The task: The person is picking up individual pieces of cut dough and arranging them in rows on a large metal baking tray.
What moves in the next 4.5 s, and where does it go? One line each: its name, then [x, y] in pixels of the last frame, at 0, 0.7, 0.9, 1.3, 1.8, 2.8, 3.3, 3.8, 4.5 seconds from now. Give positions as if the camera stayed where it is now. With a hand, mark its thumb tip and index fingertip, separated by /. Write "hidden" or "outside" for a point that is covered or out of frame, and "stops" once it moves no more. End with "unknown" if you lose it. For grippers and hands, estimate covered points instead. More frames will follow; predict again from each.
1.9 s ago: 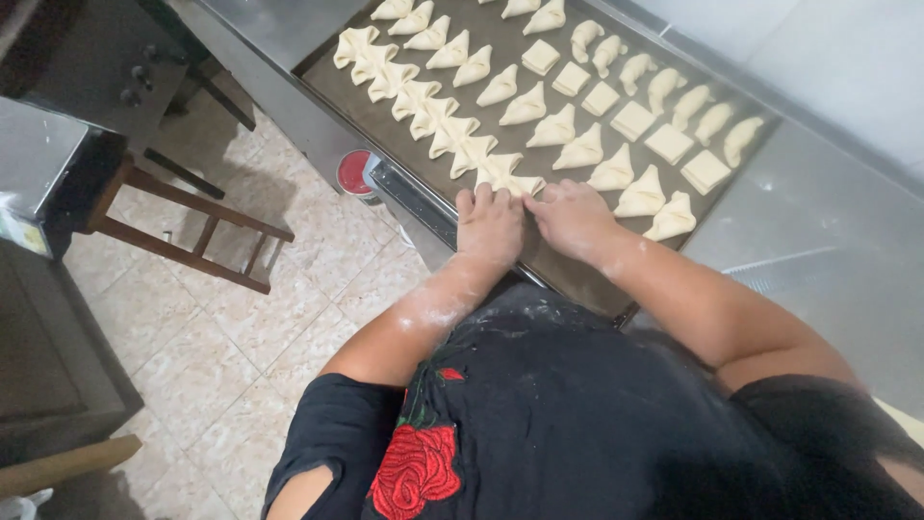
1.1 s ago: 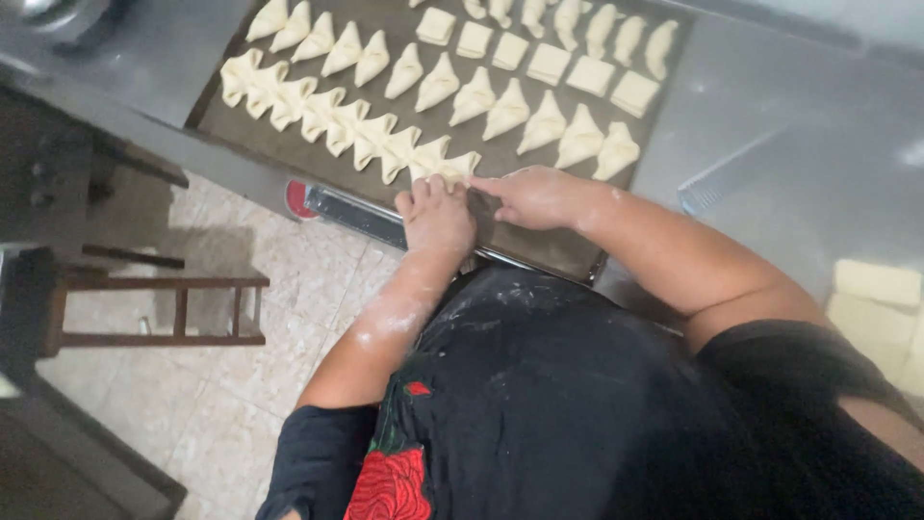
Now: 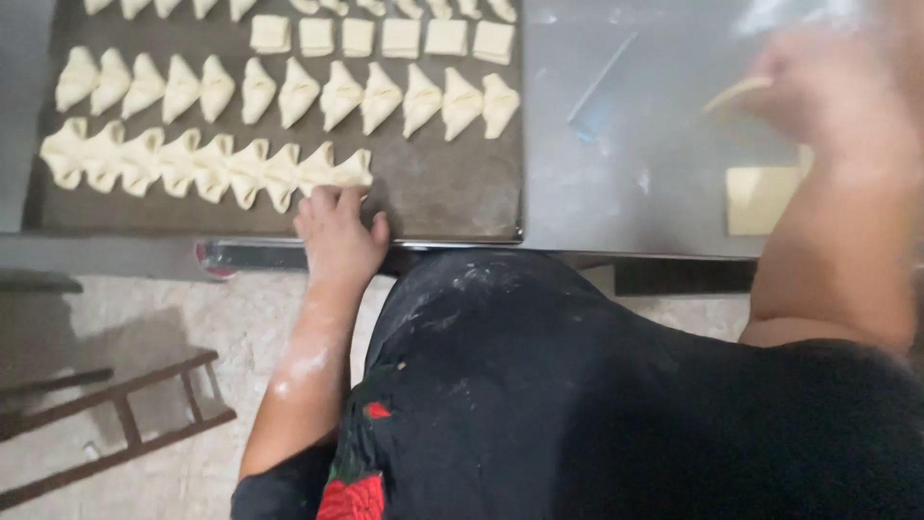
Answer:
rectangular dough piece: [739, 95] [387, 192] [378, 188] [380, 183] [382, 174] stops
left hand: [380, 220]/[364, 194] [393, 212]/[387, 228] [381, 206]/[373, 223] [380, 203]/[365, 211] [398, 191]/[397, 194] [405, 193]/[403, 203] [397, 209]/[399, 200] [398, 233]/[393, 200] [400, 227]/[398, 194]
right hand: [740, 108]/[753, 106] [400, 166]/[392, 149] [387, 164]/[383, 147] [389, 167]/[385, 162] [412, 179]/[411, 173] [426, 193]/[412, 185] [452, 203]/[416, 180] [790, 177]/[801, 159] [786, 191]/[795, 166]

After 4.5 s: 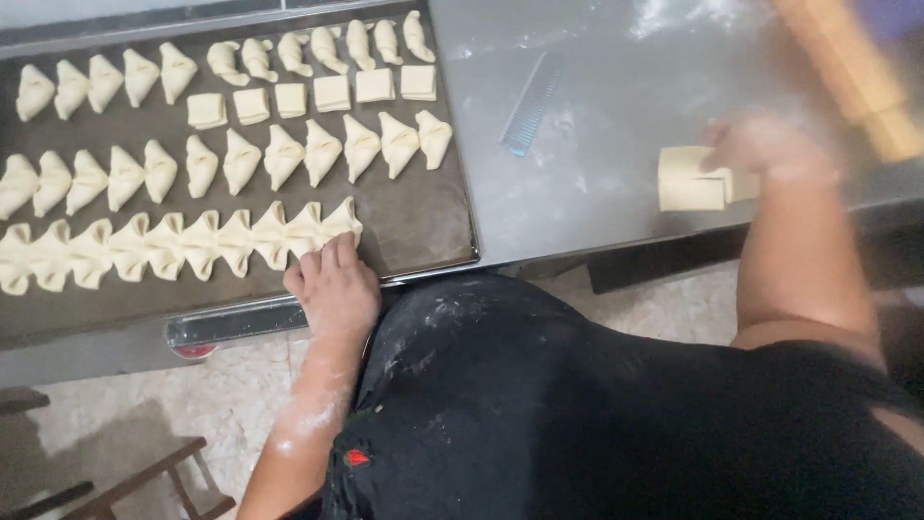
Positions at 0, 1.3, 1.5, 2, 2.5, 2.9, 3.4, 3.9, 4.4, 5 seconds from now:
rectangular dough piece: [693, 163] [374, 227] [371, 225] [373, 220] [373, 202] [374, 204] [375, 200] [377, 200] [379, 211] [379, 211]
left hand: [358, 266]/[349, 236] [368, 252]/[362, 265] [366, 246]/[361, 259] [371, 237]/[360, 247] [380, 216]/[374, 225] [385, 223]/[379, 224] [387, 226]/[383, 224] [391, 229]/[385, 226] [400, 244]/[378, 216] [434, 242]/[435, 232]
right hand: [705, 164]/[709, 141] [370, 213]/[365, 196] [364, 206]/[361, 193] [373, 202]/[371, 197] [392, 208]/[397, 204] [412, 218]/[385, 211] [414, 219]/[389, 212] [421, 222]/[393, 210] [682, 117]/[697, 112] [715, 206]/[699, 174]

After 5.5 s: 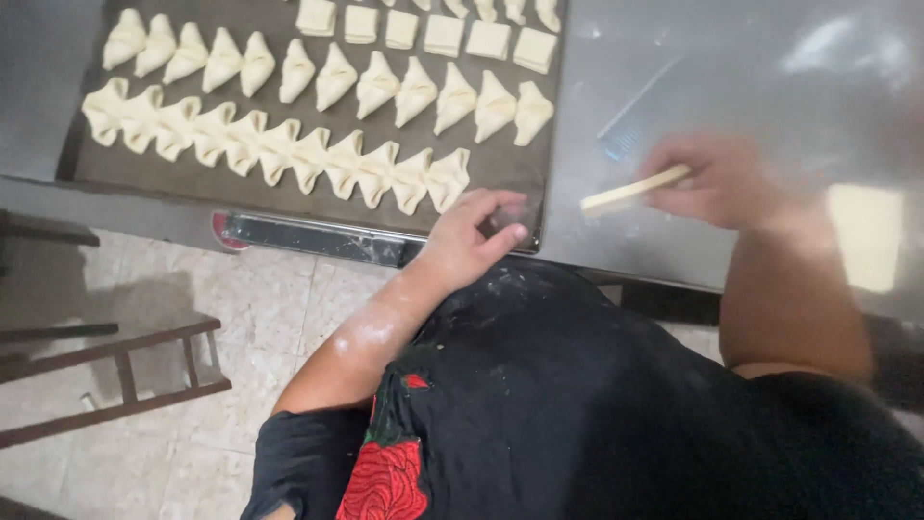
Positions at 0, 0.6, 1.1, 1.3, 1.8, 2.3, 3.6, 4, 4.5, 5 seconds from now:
rectangular dough piece: [637, 189] [491, 189] [479, 191] [479, 191] [484, 176] stops
rectangular dough piece: [866, 204] [866, 204] [866, 204] [866, 204] [866, 204] [866, 204] [866, 204] [869, 185] [568, 188] [515, 186]
left hand: [520, 229]/[520, 200] [486, 216]/[472, 221] [480, 207]/[453, 216] [484, 203]/[456, 209] [493, 201]/[481, 198] [497, 208]/[488, 202] [509, 217]/[494, 202] [547, 216]/[542, 198] [565, 226]/[543, 228] [515, 212]/[490, 224]
right hand: [646, 194]/[645, 192] [501, 174]/[498, 156] [483, 171]/[477, 162] [490, 173]/[488, 167] [500, 181]/[503, 176] [518, 203]/[497, 189] [886, 206]/[908, 210] [886, 184]/[895, 194] [577, 183]/[577, 158] [515, 170]/[514, 154]

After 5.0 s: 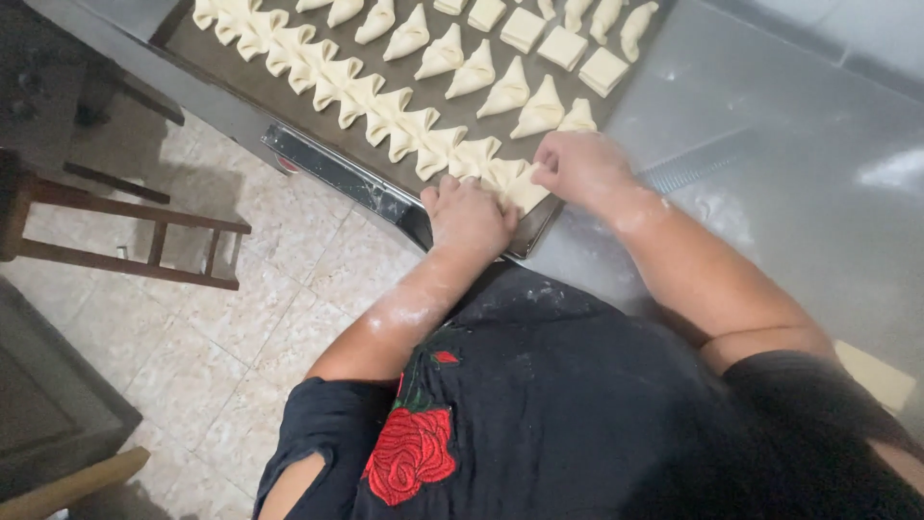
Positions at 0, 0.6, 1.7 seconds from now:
left hand: [513, 211]/[489, 216] [514, 207]/[489, 209] [532, 218]/[528, 208]
right hand: [532, 173]/[540, 160] [539, 174]/[537, 167] [547, 241]/[552, 209]

